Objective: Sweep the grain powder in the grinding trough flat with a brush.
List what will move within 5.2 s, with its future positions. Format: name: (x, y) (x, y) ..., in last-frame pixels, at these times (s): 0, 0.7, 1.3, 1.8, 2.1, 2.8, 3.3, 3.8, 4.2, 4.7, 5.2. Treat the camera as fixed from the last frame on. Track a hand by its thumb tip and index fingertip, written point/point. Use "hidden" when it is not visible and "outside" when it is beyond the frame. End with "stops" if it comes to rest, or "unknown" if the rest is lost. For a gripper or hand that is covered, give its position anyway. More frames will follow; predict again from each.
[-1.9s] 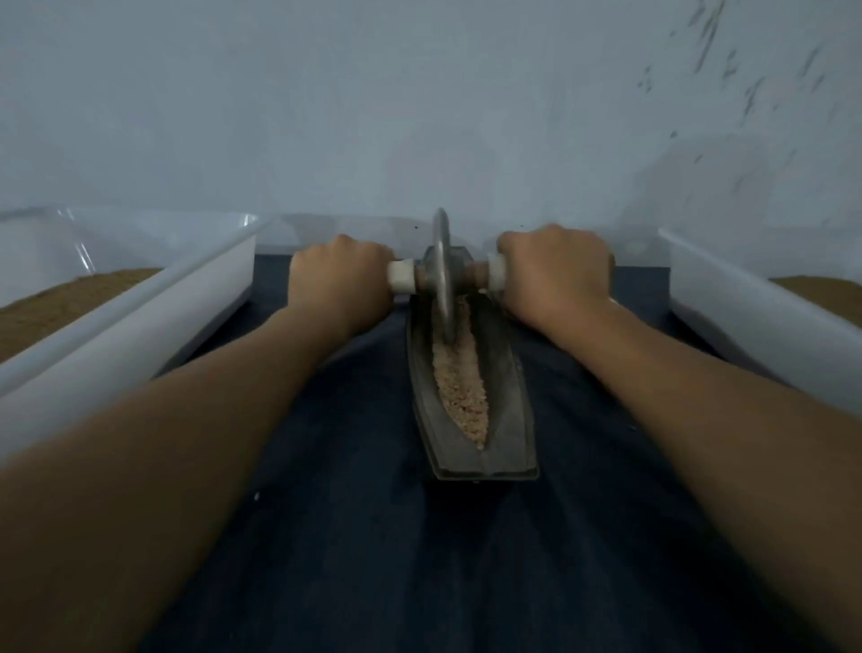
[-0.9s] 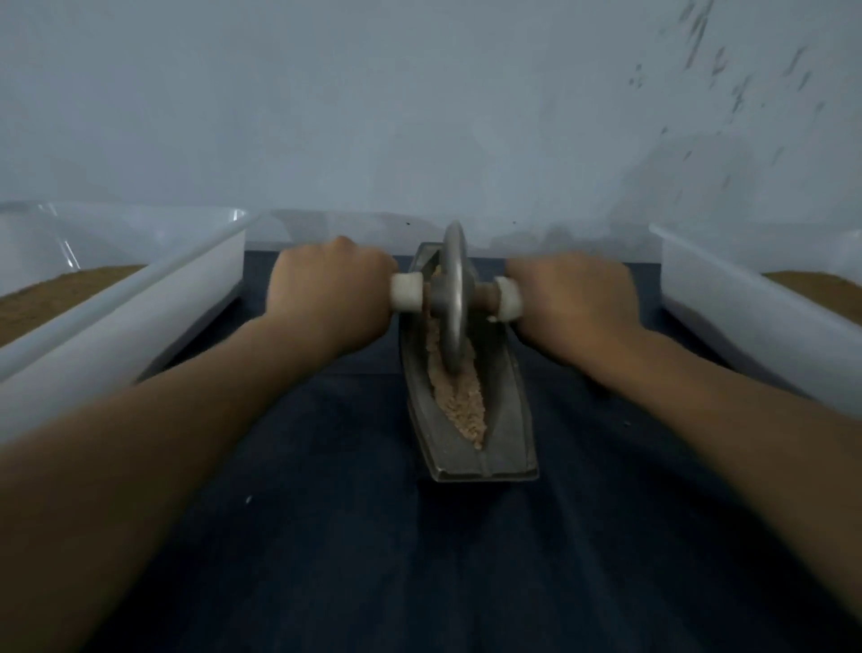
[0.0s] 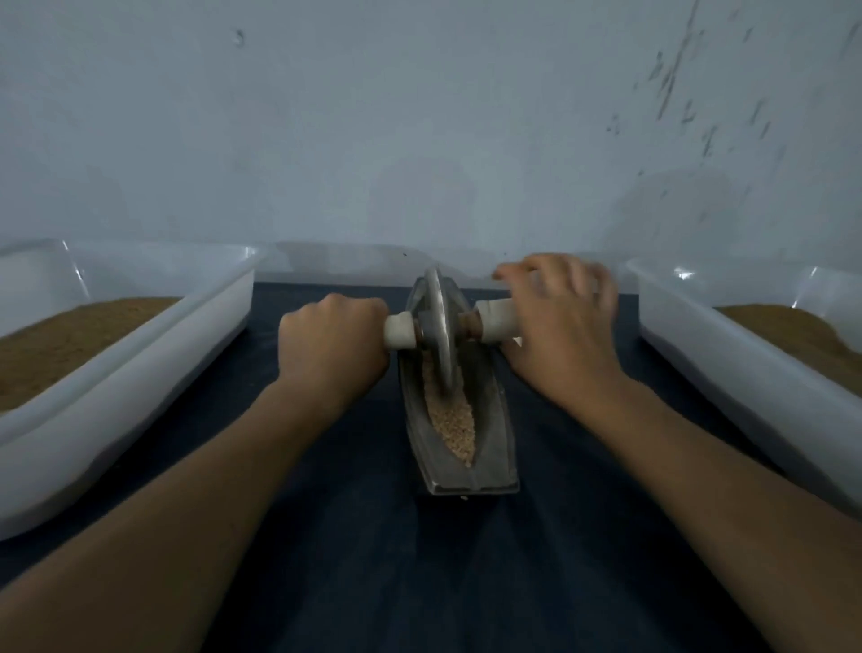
metal grinding wheel with white-wrapped handles: (439, 327) (363, 270) (314, 259) (345, 266) (335, 262) (342, 265) (346, 266) (355, 268) stops
orange-handled brush: hidden (562, 355) (476, 236) (450, 264) (460, 270) (459, 298) (449, 298) (449, 315) (437, 320) (444, 319) (449, 300)
left hand: (368, 334)/(363, 341) (353, 335)/(345, 343) (334, 326)/(329, 329) (351, 331)/(342, 331) (348, 331)/(337, 333) (352, 334)/(339, 336) (354, 333)/(343, 335) (360, 336)/(348, 336) stops
right hand: (517, 344)/(517, 280) (567, 390)/(582, 357) (493, 185)/(500, 218) (456, 208)/(465, 237) (461, 220)/(472, 246) (434, 216)/(457, 233) (410, 189)/(433, 208) (436, 227)/(463, 242) (403, 225)/(435, 242) (421, 221)/(442, 241) (436, 215)/(450, 246)

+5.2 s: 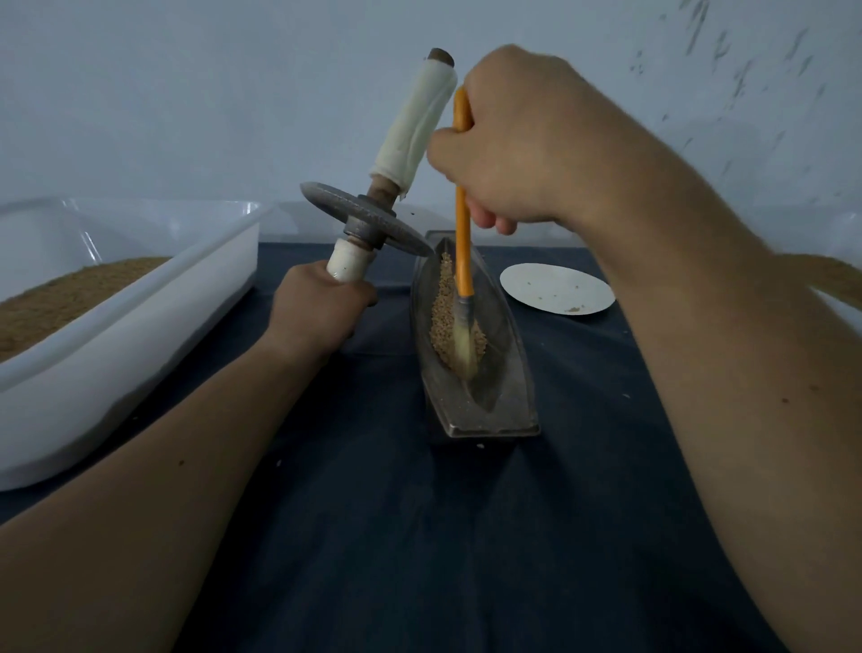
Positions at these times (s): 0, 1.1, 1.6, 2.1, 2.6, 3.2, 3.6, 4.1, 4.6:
metal grinding wheel with white-wrapped handles: (368, 219) (372, 222) (372, 223) (371, 223) (372, 223) (373, 222) (372, 222) (367, 220) (393, 234)
orange-handled brush: (463, 242) (472, 212) (469, 218) (468, 229) (461, 222) (451, 226) (452, 226) (523, 166) (598, 257)
right hand: (449, 147)/(465, 182) (483, 138)/(494, 159) (475, 171)/(482, 186) (471, 175)/(479, 191) (467, 169)/(475, 187) (454, 148)/(468, 178) (449, 146)/(471, 170) (562, 93)/(557, 119) (611, 250)/(604, 251)

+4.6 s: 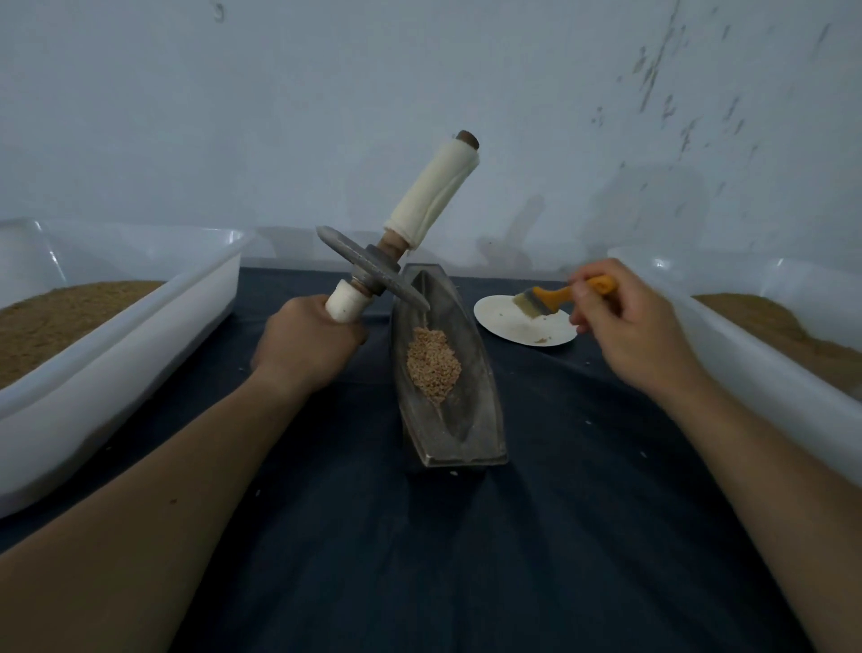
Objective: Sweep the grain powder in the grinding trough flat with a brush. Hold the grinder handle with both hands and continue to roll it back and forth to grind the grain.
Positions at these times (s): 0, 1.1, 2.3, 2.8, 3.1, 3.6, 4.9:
metal grinding wheel with white-wrapped handles: (374, 268) (443, 325) (445, 313) (444, 303) (444, 319) (437, 331) (447, 321)
orange-handled brush: (562, 296) (555, 377) stops
left hand: (360, 331)/(349, 328) (366, 321)/(358, 326) (374, 308)/(376, 303) (377, 303)/(376, 296) (381, 335)/(369, 324) (369, 341)/(363, 337) (373, 314)/(371, 311)
right hand: (574, 290)/(568, 290) (519, 341)/(493, 317) (490, 333)/(497, 317) (485, 336)/(501, 333) (489, 340)/(498, 337) (497, 337)/(503, 330) (500, 333)/(505, 332)

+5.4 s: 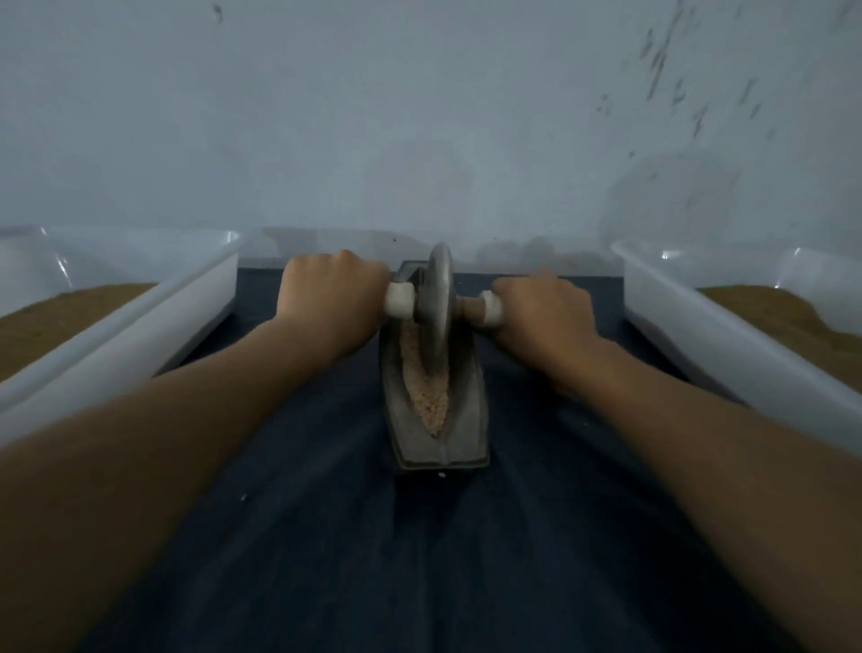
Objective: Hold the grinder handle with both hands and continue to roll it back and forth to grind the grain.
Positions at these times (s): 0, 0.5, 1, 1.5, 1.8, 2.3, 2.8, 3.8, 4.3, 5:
metal grinding wheel with white-wrapped handles: (439, 306) (425, 305) (424, 307) (439, 305) (420, 328) (436, 319) (432, 328) (440, 336) (428, 330) (429, 287)
left hand: (372, 304)/(367, 300) (363, 329)/(359, 321) (360, 332)/(355, 325) (361, 306)/(356, 298) (351, 344)/(344, 337) (351, 315)/(345, 316) (356, 318)/(344, 321) (367, 322)/(358, 319) (359, 334)/(349, 333) (368, 292)/(369, 285)
right hand: (494, 320)/(492, 316) (489, 302)/(493, 293) (478, 312)/(481, 305) (490, 317)/(495, 315) (502, 325)/(507, 312) (508, 337)/(509, 331) (505, 337)/(509, 324) (492, 332)/(508, 326) (503, 340)/(507, 328) (487, 297)/(485, 293)

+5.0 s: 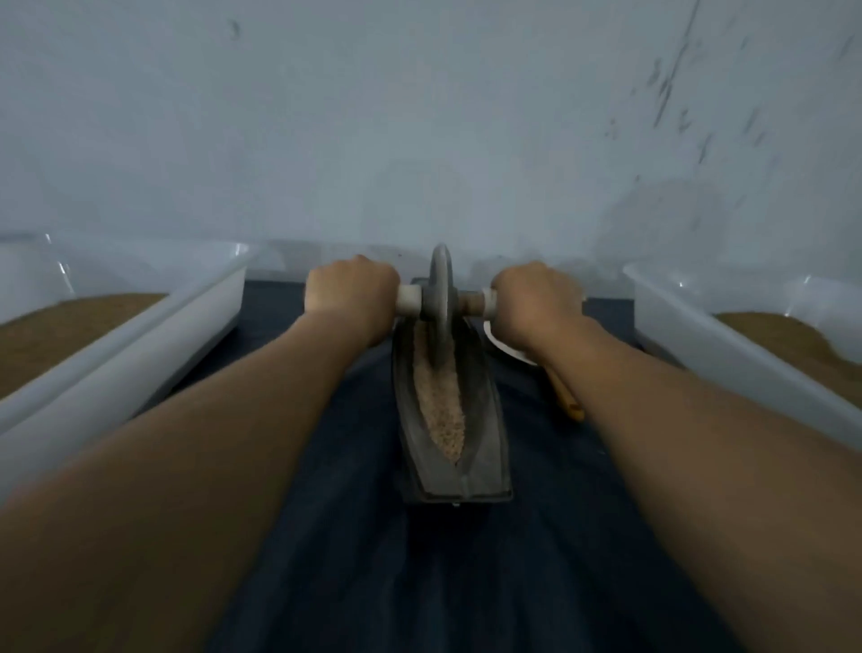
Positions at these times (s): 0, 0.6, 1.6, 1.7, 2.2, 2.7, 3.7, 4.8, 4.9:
metal grinding wheel with white-wrapped handles: (442, 302) (454, 306) (429, 310) (436, 344) (450, 323) (442, 329) (440, 315) (444, 305) (449, 338)
left hand: (380, 306)/(380, 298) (382, 303)/(387, 296) (366, 325)/(363, 322) (361, 351)/(357, 344) (373, 327)/(374, 318) (366, 335)/(366, 330) (373, 313)/(372, 308) (373, 311)/(372, 304) (370, 343)/(366, 336)
right hand: (500, 314)/(498, 310) (500, 338)/(504, 335) (496, 312)/(498, 310) (510, 355)/(516, 346) (510, 351)/(518, 345) (502, 343)/(513, 338) (489, 324)/(497, 322) (492, 334)/(498, 325) (510, 382)/(515, 365)

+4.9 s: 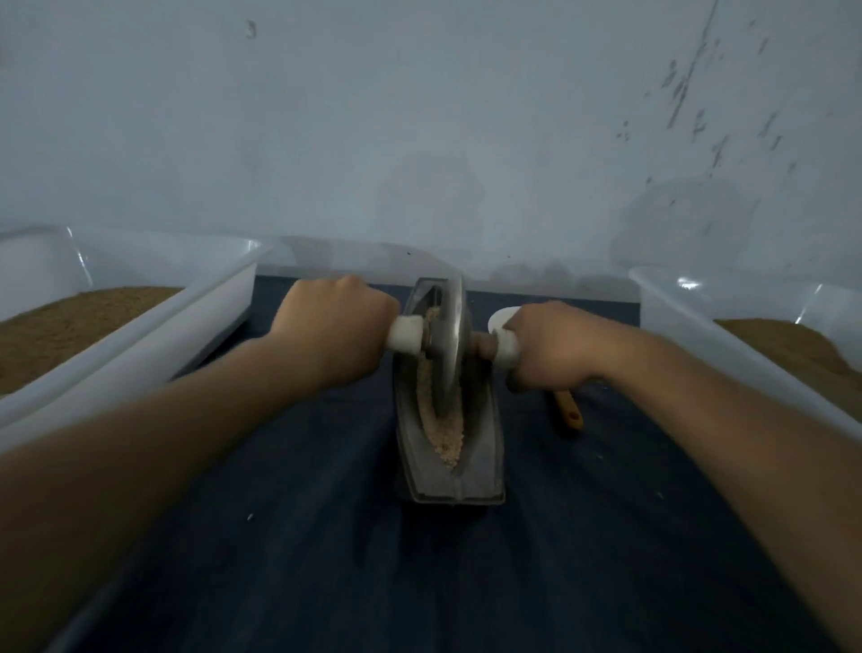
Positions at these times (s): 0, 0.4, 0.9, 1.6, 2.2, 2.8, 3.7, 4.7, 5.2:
metal grinding wheel with white-wrapped handles: (451, 341) (437, 327) (447, 327) (449, 348) (444, 356) (435, 361) (446, 339) (446, 324) (447, 321)
left hand: (373, 343)/(370, 336) (368, 329)/(362, 328) (379, 323)/(375, 319) (369, 369)/(369, 355) (358, 391)/(355, 381) (351, 400)/(348, 389) (360, 358)/(363, 347) (374, 328)/(371, 324) (372, 314)/(370, 312)
right hand: (510, 385)/(516, 368) (501, 325)/(503, 319) (499, 332)/(506, 326) (515, 391)/(522, 374) (528, 399)/(536, 378) (525, 385)/(533, 372) (523, 366)/(520, 357) (514, 343)/(514, 338) (506, 334)/(508, 325)

